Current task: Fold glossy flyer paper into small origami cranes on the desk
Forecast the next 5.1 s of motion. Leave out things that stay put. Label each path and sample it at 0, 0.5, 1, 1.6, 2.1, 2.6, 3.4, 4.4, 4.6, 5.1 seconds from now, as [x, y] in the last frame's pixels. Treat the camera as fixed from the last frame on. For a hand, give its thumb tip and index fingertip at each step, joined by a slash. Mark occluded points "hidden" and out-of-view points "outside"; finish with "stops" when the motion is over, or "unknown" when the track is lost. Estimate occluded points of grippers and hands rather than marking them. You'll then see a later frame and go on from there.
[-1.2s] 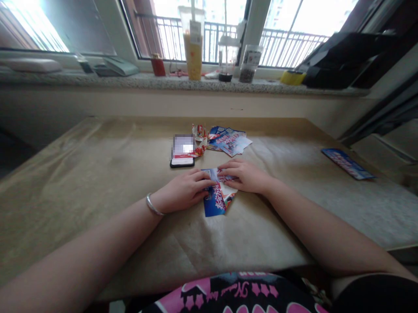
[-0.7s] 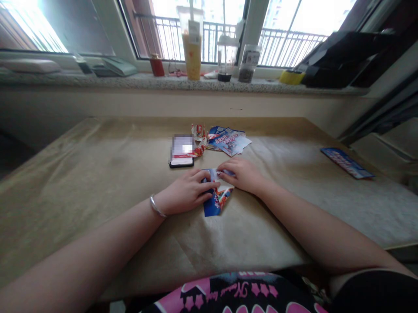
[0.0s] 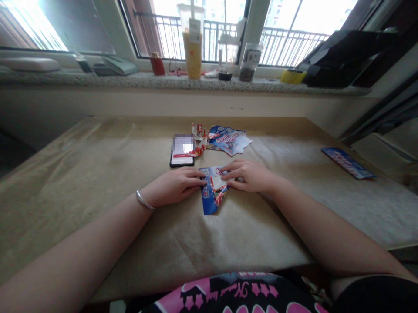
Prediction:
blue and red glossy flyer sheet: [214, 190] [221, 190] [220, 191] [219, 190] [219, 188] stops
left hand: [200, 187]/[209, 186] [203, 202]/[216, 190] [200, 192]/[209, 188] [201, 188]/[209, 188] [200, 187]/[209, 185] [200, 186]/[208, 184] [208, 188]/[210, 185] [213, 187]/[210, 188] stops
right hand: [228, 183]/[222, 182] [229, 185]/[220, 175] [224, 184]/[218, 180] [223, 185]/[216, 181] [223, 185]/[214, 179] [222, 188]/[213, 178] [222, 189]/[213, 178] [223, 185]/[224, 186] [224, 184]/[226, 186] [232, 185]/[233, 190]

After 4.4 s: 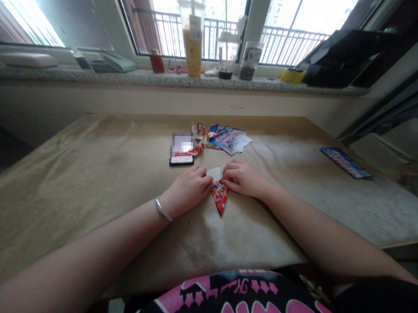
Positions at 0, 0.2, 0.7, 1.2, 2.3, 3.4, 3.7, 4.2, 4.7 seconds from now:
left hand: [213, 185]/[209, 186] [213, 186]/[210, 186] [214, 186]/[209, 186] [216, 187]/[209, 187] [217, 189]/[227, 187] stops
right hand: [223, 183]/[223, 184] [223, 182]/[225, 184] [232, 183]/[232, 188] [234, 186]/[231, 190] [235, 182]/[232, 184] [235, 173]/[235, 176] [235, 170]/[235, 172] [236, 167]/[239, 171] [238, 164]/[238, 167]

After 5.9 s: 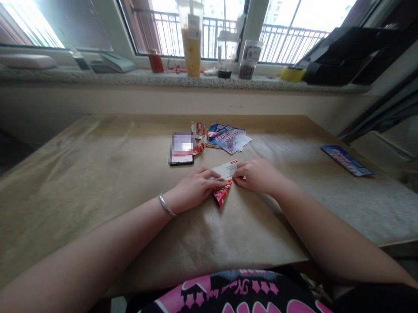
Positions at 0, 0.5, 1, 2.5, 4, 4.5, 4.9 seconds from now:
blue and red glossy flyer sheet: [223, 182] [223, 183] [222, 184] [217, 169] stops
left hand: [218, 187]/[227, 186] [216, 187]/[226, 185] [216, 186]/[225, 185] [216, 191]/[222, 179] [196, 185]/[207, 183] [193, 184]/[201, 186] [190, 184]/[200, 186]
right hand: [237, 178]/[237, 182] [237, 190]/[234, 195] [233, 191]/[232, 194] [227, 176]/[221, 177] stops

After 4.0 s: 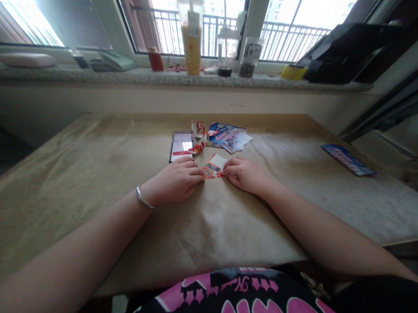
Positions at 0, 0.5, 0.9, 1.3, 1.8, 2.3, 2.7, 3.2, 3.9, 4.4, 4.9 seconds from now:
left hand: [196, 184]/[207, 183] [193, 183]/[201, 185] [190, 183]/[200, 186] [185, 183]/[192, 187] [181, 182]/[190, 188] [194, 181]/[205, 178] [201, 183]/[213, 179] [193, 179]/[205, 183] [186, 177]/[195, 186] [184, 177]/[191, 186] [183, 177]/[187, 186]
right hand: [228, 175]/[221, 176] [228, 175]/[221, 177] [229, 175]/[222, 177] [229, 175]/[222, 177] [230, 176]/[222, 177] [227, 175]/[221, 175] [220, 179]/[212, 178] [231, 177]/[223, 180] [248, 172]/[241, 178] [257, 171]/[246, 176] [260, 169]/[252, 176]

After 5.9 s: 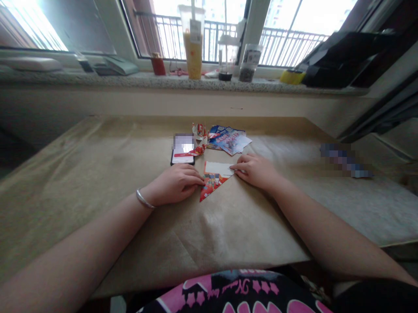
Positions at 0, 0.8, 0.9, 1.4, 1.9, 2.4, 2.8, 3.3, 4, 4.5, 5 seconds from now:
blue and red glossy flyer sheet: [215, 177] [217, 189] [218, 190] [221, 192] [222, 188] [219, 184] [214, 181] [213, 179] [218, 174] [222, 172] [224, 169]
left hand: [198, 186]/[210, 187] [202, 186]/[209, 178] [202, 187]/[210, 178] [204, 195]/[213, 178] [210, 195]/[213, 178] [211, 190]/[211, 179] [210, 186]/[205, 179] [209, 186]/[210, 175] [207, 185]/[209, 184] stops
right hand: [236, 171]/[231, 170] [230, 187]/[219, 172] [230, 187]/[218, 174] [230, 182]/[216, 176] [225, 178]/[215, 164] [224, 201]/[217, 184] [222, 193]/[216, 182] [224, 188]/[221, 187] [228, 178]/[228, 180] [231, 171]/[236, 173] [241, 165]/[243, 167]

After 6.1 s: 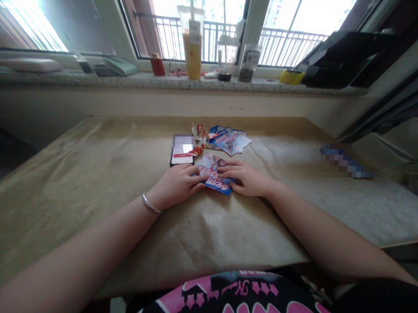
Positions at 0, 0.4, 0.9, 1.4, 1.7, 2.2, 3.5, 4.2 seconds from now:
blue and red glossy flyer sheet: [217, 175] [216, 172] [216, 176] [216, 179] [217, 182] [216, 184] stops
right hand: [232, 185]/[217, 178] [235, 188]/[218, 178] [233, 187]/[225, 189] [231, 180]/[229, 185] [229, 176]/[229, 180] [227, 174]/[223, 170] [222, 177]/[214, 173] [220, 174]/[212, 169]

